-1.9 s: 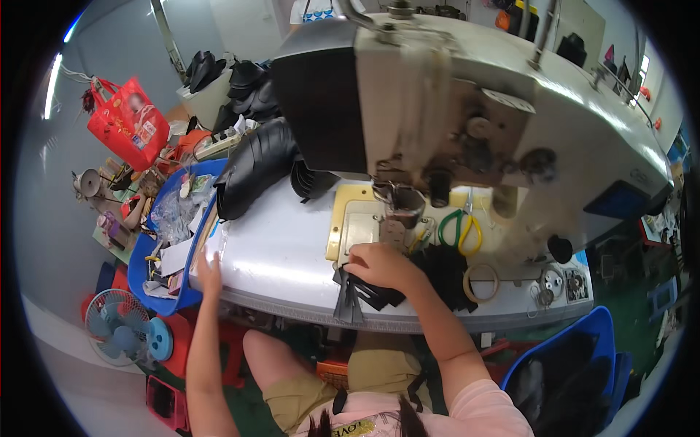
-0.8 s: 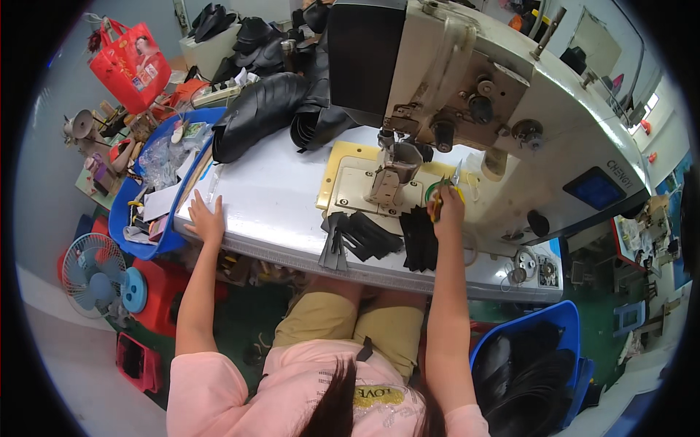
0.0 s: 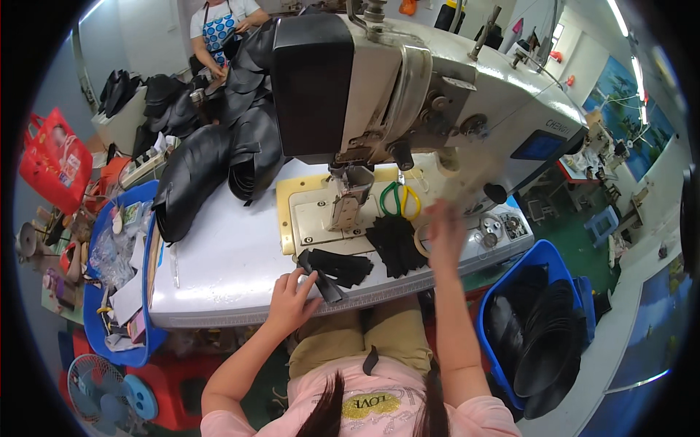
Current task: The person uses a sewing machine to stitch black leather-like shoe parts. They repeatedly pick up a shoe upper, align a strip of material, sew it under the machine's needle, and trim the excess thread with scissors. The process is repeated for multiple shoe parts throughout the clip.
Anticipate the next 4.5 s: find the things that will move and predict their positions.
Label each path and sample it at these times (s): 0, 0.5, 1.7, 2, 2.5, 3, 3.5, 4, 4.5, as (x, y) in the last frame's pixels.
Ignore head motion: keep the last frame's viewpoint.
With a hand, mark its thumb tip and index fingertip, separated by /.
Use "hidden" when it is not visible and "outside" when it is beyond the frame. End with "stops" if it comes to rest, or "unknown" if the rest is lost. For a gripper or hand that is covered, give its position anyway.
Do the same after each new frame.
bundle of black strips: (336, 269) (341, 271) (340, 303) (340, 300) (348, 305) (396, 252) (396, 244) stops
small yellow work lamp: (447, 160) (441, 176) (437, 176) (439, 175) (451, 188) (435, 185) stops
small thread snips: hidden hidden (453, 203) (460, 199) (469, 193) (474, 228) (438, 260) (449, 212) hidden
left hand: (316, 299)/(314, 273) (343, 292)/(343, 256) (335, 309)/(343, 291) (337, 303)/(343, 291) (344, 305)/(347, 296) (399, 250)/(402, 242) (370, 249)/(390, 226) (309, 402)/(293, 387) (333, 362)/(322, 353)
right hand: (442, 202)/(434, 203) (450, 183)/(441, 167) (457, 174)/(446, 162) (449, 167)/(448, 150) (474, 170)/(466, 167) (460, 223)/(458, 219) (438, 259)/(437, 252) (440, 207)/(434, 204) (338, 182)/(343, 192)

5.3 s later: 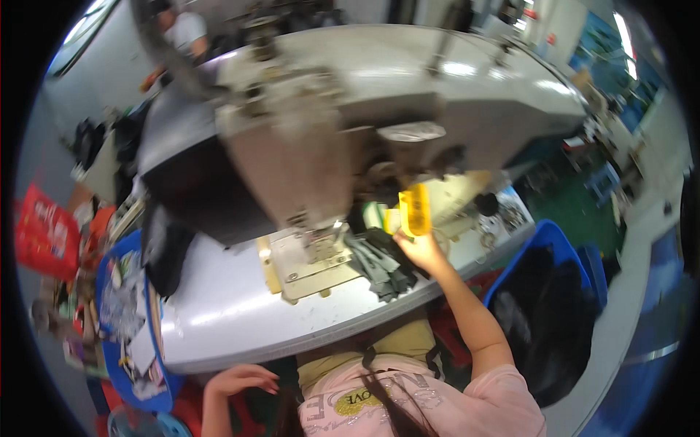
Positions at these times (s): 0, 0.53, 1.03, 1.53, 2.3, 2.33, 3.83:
small thread snips: hidden (414, 262) (403, 250) (390, 237) (387, 231) (387, 231) (367, 294)
black leather shoe upper: hidden hidden hidden hidden (238, 309) (245, 308) (303, 284)
black slotted strap: hidden (398, 244) (393, 228) (388, 226) (380, 222) (379, 221) (334, 324)
left hand: (263, 383)/(273, 377) (125, 264)/(131, 262) (136, 259)/(133, 252) (122, 269)/(126, 264) (199, 329)/(209, 307) (207, 327)/(217, 306) (323, 300)/(324, 295)
right hand: (395, 238)/(398, 239) (415, 261)/(415, 248) (409, 251)/(411, 245) (388, 237)/(388, 226) (391, 233)/(393, 227) (393, 231)/(395, 225) (353, 288)/(355, 295)

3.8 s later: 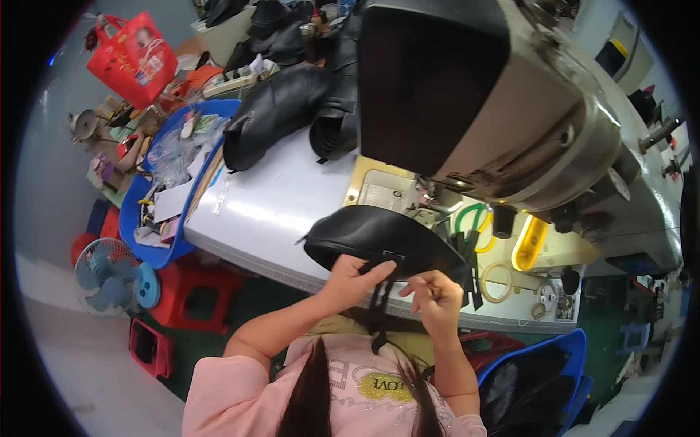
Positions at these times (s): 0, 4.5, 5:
right hand: (423, 275)/(418, 282) (660, 278)/(664, 274) (571, 293)/(571, 280)

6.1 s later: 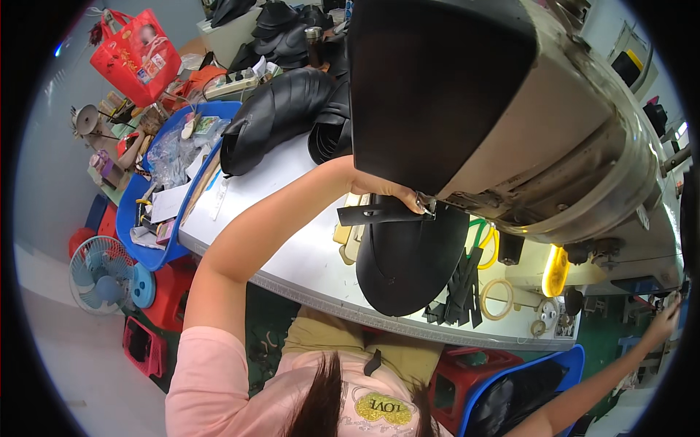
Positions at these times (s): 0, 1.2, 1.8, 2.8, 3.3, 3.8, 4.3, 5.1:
small thread snips: hidden (401, 306) (420, 310) (440, 295) (441, 297) (438, 295) (435, 295) hidden
black leather shoe upper: (409, 257) (352, 272) (364, 261) (382, 288) (382, 287) (378, 287) (378, 289) (389, 287)
black slotted strap: (377, 214) (286, 234) (336, 295) (377, 312) (382, 307) hidden hidden (395, 318)
left hand: (419, 213)/(432, 199) (357, 317)/(352, 315) (334, 284)/(344, 271) (358, 308)/(365, 305) (363, 316)/(380, 309) (363, 315)/(381, 312) (364, 319)/(382, 313) (341, 284)/(358, 277)
right hand: (675, 300)/(677, 296) (402, 316)/(408, 308) (423, 315)/(407, 295) (407, 300)/(407, 282) (405, 300)/(407, 279) (399, 309)/(403, 282) (396, 313)/(400, 286) (427, 316)/(424, 282)

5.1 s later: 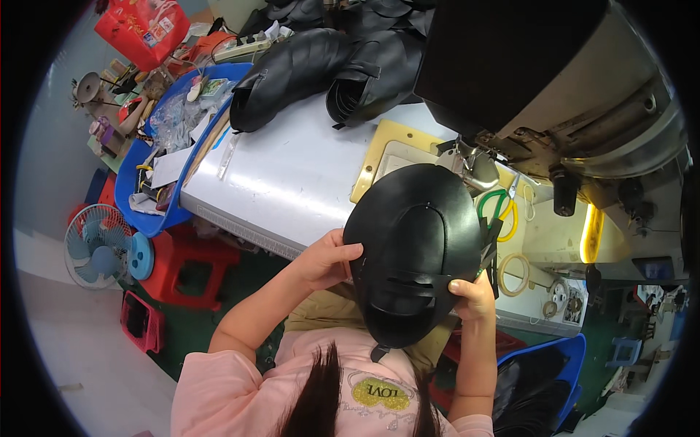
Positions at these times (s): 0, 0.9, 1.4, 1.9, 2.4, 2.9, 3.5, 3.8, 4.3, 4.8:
small thread snips: hidden (485, 223) (505, 212) (504, 211) hidden hidden hidden hidden hidden hidden
black leather shoe upper: (412, 251) (435, 207) (456, 209) stops
left hand: (361, 245)/(379, 239) (414, 241)/(429, 234) (438, 180)/(457, 176) (437, 175)/(455, 172) (434, 165)/(443, 162) (435, 168)/(438, 165) (441, 166)/(447, 162) (440, 164)/(447, 160) (446, 178)/(453, 172) (444, 177)/(454, 171)
right hand: (451, 284)/(447, 248) (442, 233)/(445, 206) (473, 205)/(478, 196) (475, 201)/(475, 194) (503, 219)/(501, 222) unknown

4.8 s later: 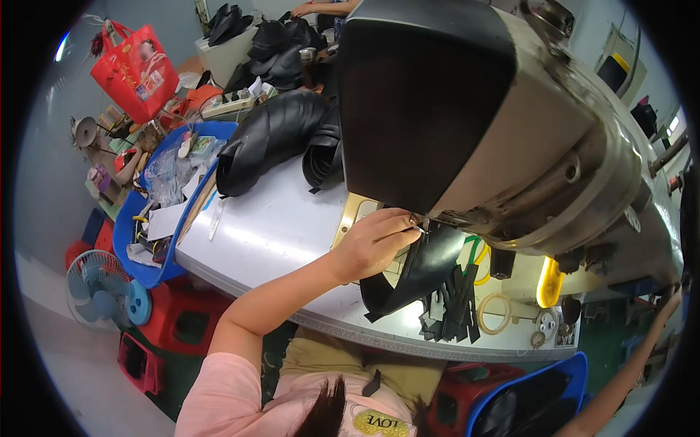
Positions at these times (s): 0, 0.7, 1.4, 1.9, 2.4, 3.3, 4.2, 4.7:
small thread snips: hidden hidden (404, 285) (461, 311) (462, 309) (461, 319) (513, 342) (451, 334)
black leather shoe upper: (419, 269) (409, 276) (296, 261) (338, 143) (323, 144) (333, 147) stops
black leather shoe upper: hidden (241, 164) (241, 164) (241, 164) (241, 164) (241, 164) (238, 139) (304, 262)
black slotted strap: hidden hidden hidden (446, 285) (449, 286) (457, 296) (490, 317) (417, 325)
left hand: (408, 238)/(415, 233) (379, 241)/(393, 233) (316, 228)/(314, 220) (336, 162)/(340, 149) (335, 191)/(320, 174) (326, 204)/(320, 188) (219, 152)/(220, 150) (283, 277)/(279, 274)
right hand: (678, 277)/(678, 275) (506, 305)/(511, 293) (396, 286)/(409, 284) (455, 312)/(463, 309) (460, 308)/(465, 306) (456, 312)/(468, 316) (508, 325)/(507, 327) (441, 333)/(445, 329)

